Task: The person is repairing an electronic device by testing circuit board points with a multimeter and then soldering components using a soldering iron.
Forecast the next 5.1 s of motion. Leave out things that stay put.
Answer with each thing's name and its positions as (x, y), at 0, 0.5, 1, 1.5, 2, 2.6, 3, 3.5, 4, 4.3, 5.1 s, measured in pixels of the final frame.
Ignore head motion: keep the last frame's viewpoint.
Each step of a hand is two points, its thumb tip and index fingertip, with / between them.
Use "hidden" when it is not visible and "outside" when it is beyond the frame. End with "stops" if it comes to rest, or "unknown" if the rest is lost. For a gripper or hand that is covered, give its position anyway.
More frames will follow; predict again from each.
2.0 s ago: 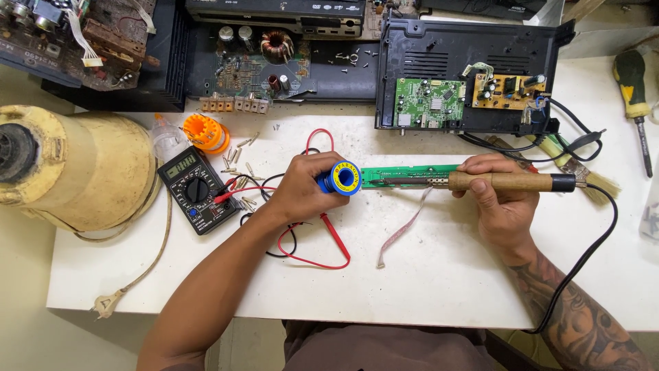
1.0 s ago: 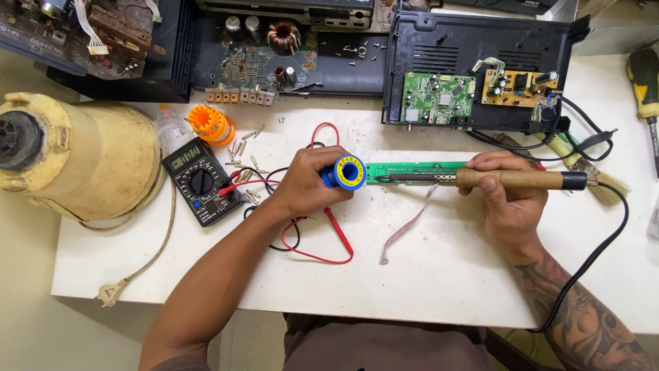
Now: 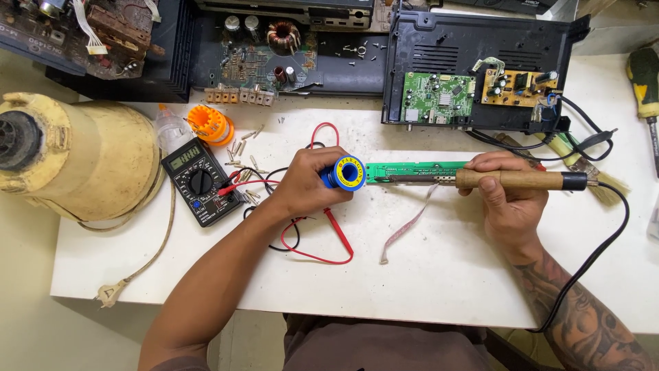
soldering iron with wooden handle: (500, 179) (499, 180) (497, 192) (497, 190) (498, 189) (497, 189) (497, 189) (497, 189) (515, 183) (503, 186) (501, 188)
right hand: (486, 178)/(483, 168) (484, 176)/(482, 167) (481, 188)/(481, 178) (481, 185)/(481, 176) (481, 185)/(480, 176) (481, 184)/(481, 176) (481, 184)/(481, 175) (481, 183)/(481, 176) (504, 178)/(500, 169) (492, 179)/(490, 172) (491, 182)/(487, 174)

